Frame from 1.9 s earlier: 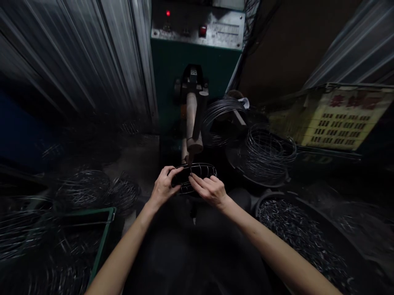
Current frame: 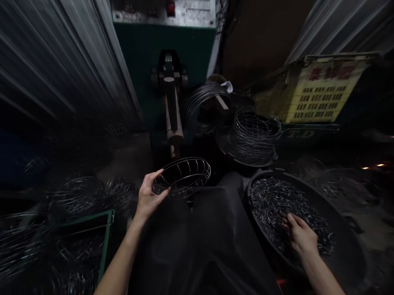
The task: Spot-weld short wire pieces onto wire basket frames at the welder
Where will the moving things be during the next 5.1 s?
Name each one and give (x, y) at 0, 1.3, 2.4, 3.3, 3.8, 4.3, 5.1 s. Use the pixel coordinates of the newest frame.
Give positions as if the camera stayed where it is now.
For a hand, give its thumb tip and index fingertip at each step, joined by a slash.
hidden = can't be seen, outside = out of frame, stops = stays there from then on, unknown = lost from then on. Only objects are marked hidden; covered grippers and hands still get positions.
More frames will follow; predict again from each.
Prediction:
round wire basket frame: (182, 177) (184, 181) (184, 178) (184, 177) (183, 174) (183, 170) (181, 169)
left hand: (168, 185)/(162, 170) (173, 188)/(179, 170) (171, 185)/(176, 168) (171, 186)/(177, 168) (170, 184)/(175, 168) (170, 181)/(165, 166) (170, 178)/(164, 165)
right hand: (284, 209)/(288, 211) (188, 184)/(182, 177) (186, 184)/(181, 176) (189, 178)/(185, 176) (187, 177)/(181, 174) (185, 175)/(179, 172) (184, 172)/(178, 171)

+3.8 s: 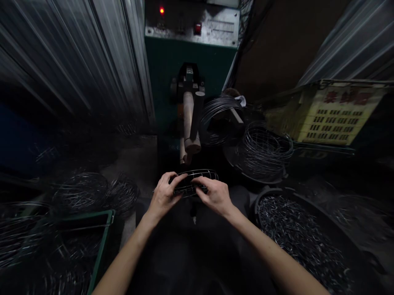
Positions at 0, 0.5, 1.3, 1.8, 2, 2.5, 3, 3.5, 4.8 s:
round wire basket frame: (194, 182) (193, 178) (191, 176) (191, 174) (191, 174) (189, 173) (191, 173) (183, 209) (151, 235)
left hand: (179, 191)/(186, 175) (178, 187)/(176, 172) (178, 185)/(175, 171) (178, 181)/(175, 167) (177, 180)/(175, 166) (178, 179)/(175, 164) (177, 179)/(173, 162) (157, 224)/(164, 217) (141, 207)/(151, 197)
right hand: (197, 186)/(192, 182) (196, 183)/(190, 180) (194, 181)/(189, 178) (193, 177)/(188, 175) (193, 176)/(188, 174) (192, 176)/(188, 174) (237, 203)/(234, 201) (253, 212)/(248, 209) (193, 195)/(188, 193)

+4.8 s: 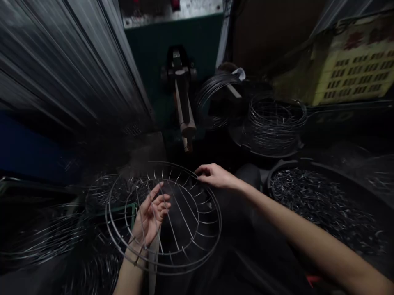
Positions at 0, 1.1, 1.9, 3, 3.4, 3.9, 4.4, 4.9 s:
round wire basket frame: (165, 217) (186, 150) (178, 187) (178, 183) (183, 185) (177, 182) (174, 179) (173, 177)
left hand: (152, 195)/(160, 186) (170, 151)/(180, 148) (174, 165)/(177, 156) (177, 164)/(178, 155) (178, 165)/(178, 156) (170, 163)/(171, 154) stops
right hand: (199, 179)/(194, 178) (211, 143)/(208, 144) (195, 145)/(194, 146) (198, 142)/(196, 143) (202, 145)/(199, 145) (194, 142)/(193, 145) (196, 143)/(193, 141) (199, 146)/(196, 142)

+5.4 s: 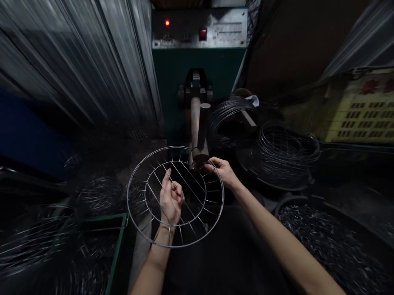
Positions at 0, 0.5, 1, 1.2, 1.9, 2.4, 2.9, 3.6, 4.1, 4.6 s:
round wire basket frame: (175, 196) (175, 197) (171, 192) (171, 192) (172, 193) (171, 191) (171, 187) stops
left hand: (171, 180)/(170, 170) (169, 179)/(172, 183) (165, 176)/(168, 180) (166, 177)/(169, 183) (167, 179)/(168, 185) (167, 182)/(169, 187) (165, 178)/(168, 182) stops
right hand: (204, 165)/(204, 165) (210, 171)/(209, 168) (205, 167)/(205, 165) (209, 172)/(208, 168) (204, 168)/(204, 167) (209, 172)/(208, 169) (206, 168)/(206, 167) (208, 168)/(208, 164) (205, 167)/(206, 168) (209, 174)/(209, 172)

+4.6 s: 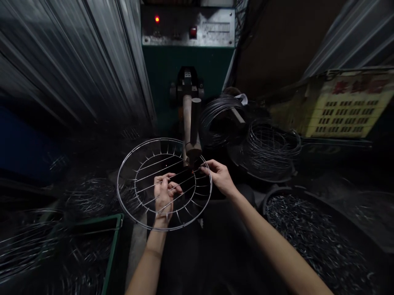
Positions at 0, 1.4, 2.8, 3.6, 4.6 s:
left hand: (167, 177)/(166, 179) (170, 180)/(168, 170) (174, 172)/(180, 166) (171, 169)/(173, 162) (172, 165)/(177, 169)
right hand: (202, 169)/(202, 167) (208, 172)/(206, 167) (205, 164)/(205, 159) (200, 162)/(205, 158) (204, 170)/(206, 163)

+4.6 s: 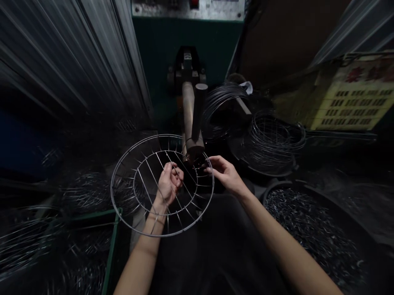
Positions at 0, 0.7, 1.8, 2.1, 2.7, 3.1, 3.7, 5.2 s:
left hand: (170, 162)/(175, 166) (170, 163)/(171, 168) (168, 166)/(168, 169) (167, 166)/(167, 169) (169, 168)/(168, 170) (163, 170)/(162, 172) (161, 168)/(159, 171) (157, 169)/(156, 172)
right hand: (205, 167)/(206, 159) (204, 168)/(206, 159) (199, 160)/(204, 148) (199, 158)/(203, 147) (206, 160)/(207, 150) (203, 162)/(202, 159) (198, 157)/(197, 156) (198, 159)/(199, 159)

